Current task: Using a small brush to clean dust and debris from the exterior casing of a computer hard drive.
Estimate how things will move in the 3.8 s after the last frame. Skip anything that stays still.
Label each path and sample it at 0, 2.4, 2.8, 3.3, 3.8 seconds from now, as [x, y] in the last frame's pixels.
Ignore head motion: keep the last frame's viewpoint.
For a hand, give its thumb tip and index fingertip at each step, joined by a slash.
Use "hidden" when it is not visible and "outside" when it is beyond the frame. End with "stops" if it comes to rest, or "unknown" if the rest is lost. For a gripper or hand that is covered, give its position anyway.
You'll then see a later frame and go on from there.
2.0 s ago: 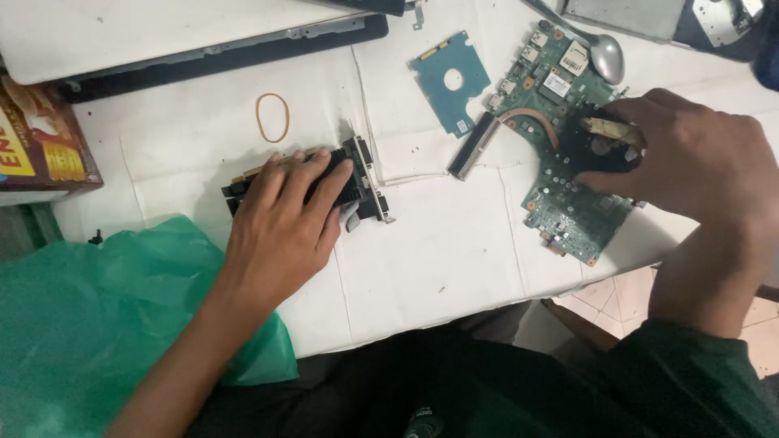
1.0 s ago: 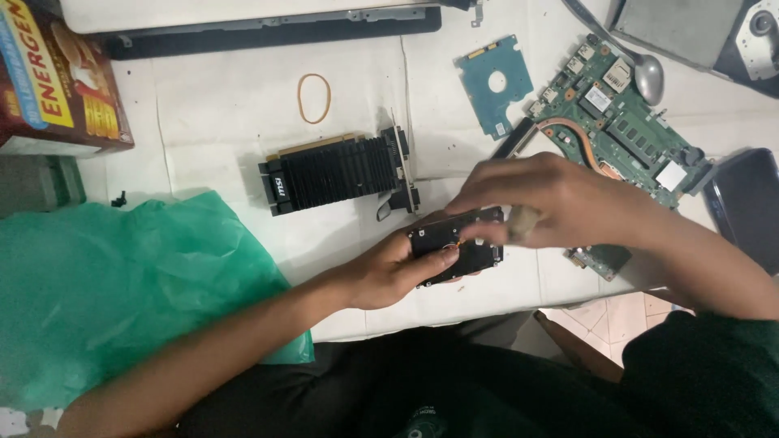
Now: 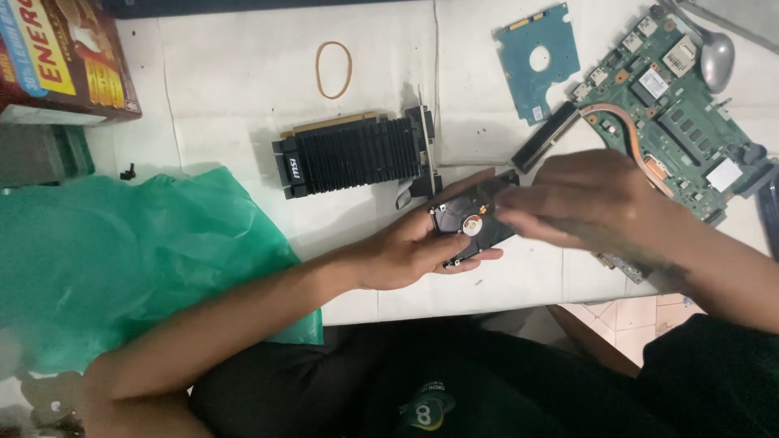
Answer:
black laptop hard drive: [477, 219] [493, 222] stops
small wooden-handled brush: [587, 234] outside outside outside outside
smartphone in a blue case: [772, 213] [772, 213] outside outside outside
left hand: [471, 235]/[491, 174] [484, 250]/[507, 238] [487, 249]/[510, 218] [486, 251]/[508, 235] [486, 250]/[510, 234]
right hand: [507, 222]/[506, 212] outside outside [778, 256]/outside outside

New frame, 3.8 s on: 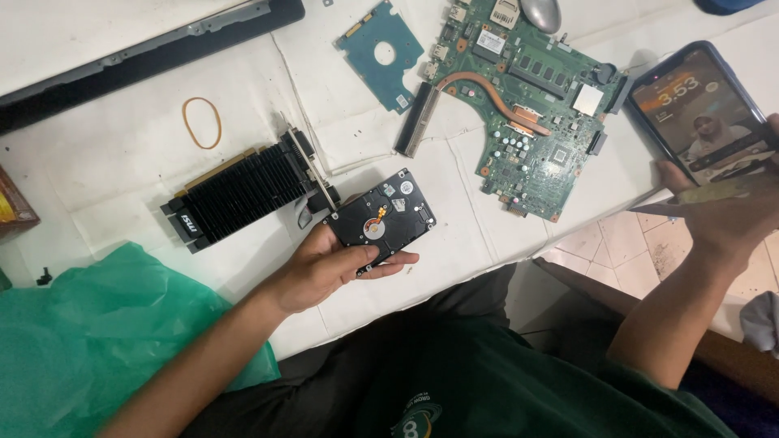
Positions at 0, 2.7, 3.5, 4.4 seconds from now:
black laptop hard drive: [382, 221] [362, 212] [358, 219] [356, 221]
small wooden-handled brush: [724, 190] [564, 175] [440, 229] [444, 211]
smartphone in a blue case: [704, 113] [580, 88] hidden hidden
left hand: [378, 250]/[402, 226] [356, 246]/[388, 216] [359, 257]/[357, 180] [359, 258]/[355, 182]
right hand: [665, 157]/[770, 122] [568, 204]/[521, 147] [396, 260]/[382, 253] [394, 226]/[393, 225]

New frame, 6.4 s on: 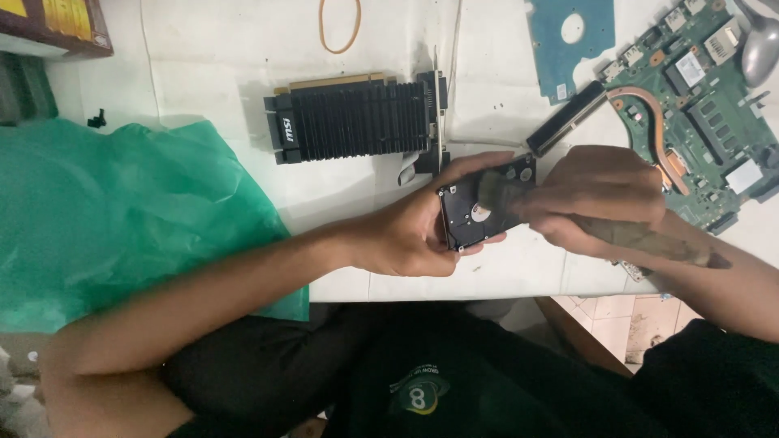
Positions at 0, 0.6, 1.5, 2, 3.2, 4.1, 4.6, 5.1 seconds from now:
small wooden-handled brush: [601, 227] [612, 224] [621, 229] [612, 239] [626, 224] [626, 223] [621, 238] [605, 254]
right hand: [532, 219]/[517, 208] [545, 206]/[527, 197] [558, 214]/[539, 210] [544, 232]/[544, 245] [560, 203]/[535, 212] [558, 204]/[535, 211] [550, 232]/[552, 244] [534, 251]/[525, 252]

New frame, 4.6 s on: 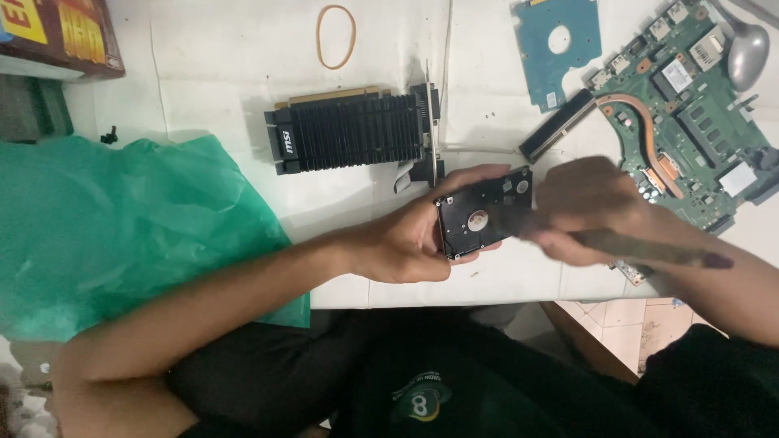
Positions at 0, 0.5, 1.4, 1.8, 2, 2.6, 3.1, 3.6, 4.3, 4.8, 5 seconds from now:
small wooden-handled brush: [609, 241] [592, 256] [595, 256] [613, 225] [602, 240] [606, 235] [596, 256] [605, 240] [599, 255] [601, 244] [618, 221]
right hand: [539, 236]/[544, 248] [523, 254]/[516, 256] [522, 257]/[519, 264] [545, 215]/[525, 218] [531, 239]/[522, 251] [539, 235]/[544, 247] [521, 270]/[509, 260] [535, 240]/[520, 236] [522, 263]/[522, 265] [532, 248]/[524, 252] [543, 209]/[527, 217]

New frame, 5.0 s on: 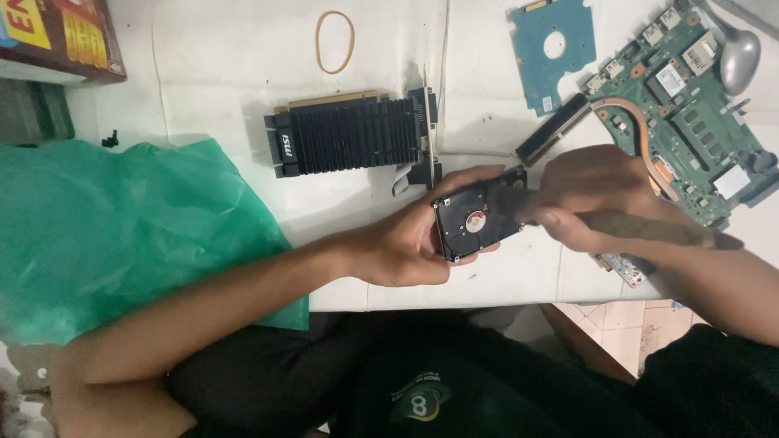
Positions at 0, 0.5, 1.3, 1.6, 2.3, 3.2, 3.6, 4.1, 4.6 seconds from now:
small wooden-handled brush: [613, 224] [603, 244] [590, 262] [593, 261] [609, 235] [601, 240] [591, 252] [600, 245] [587, 272]
right hand: [539, 211]/[524, 219] [531, 246]/[533, 258] [516, 275]/[510, 269] [520, 275]/[509, 263] [539, 226]/[528, 232] [525, 235]/[518, 242] [521, 259]/[510, 255] [527, 240]/[523, 251] [510, 271]/[514, 273]

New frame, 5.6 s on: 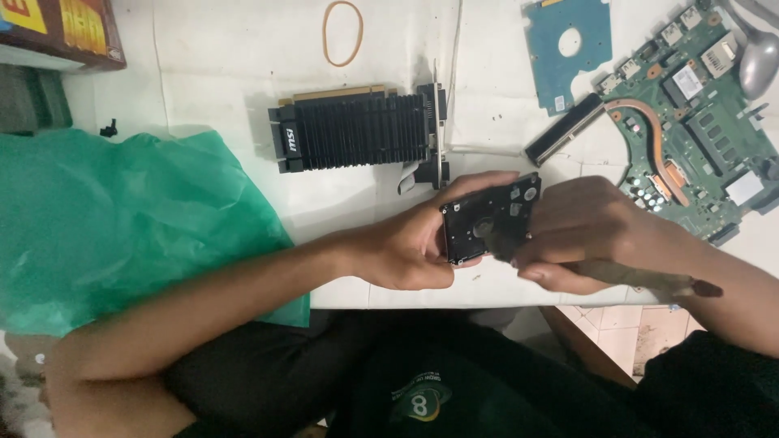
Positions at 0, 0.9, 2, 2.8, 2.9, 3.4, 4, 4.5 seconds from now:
small wooden-handled brush: [602, 270] [613, 258] [617, 250] [631, 240] [615, 247] [631, 235] [635, 227] [619, 258]
right hand: [521, 273]/[520, 272] [536, 250]/[549, 260] [544, 250]/[545, 261] [559, 221]/[557, 238] [543, 241]/[534, 248] [553, 223]/[550, 236] [559, 212]/[543, 224] [537, 256]/[538, 264]

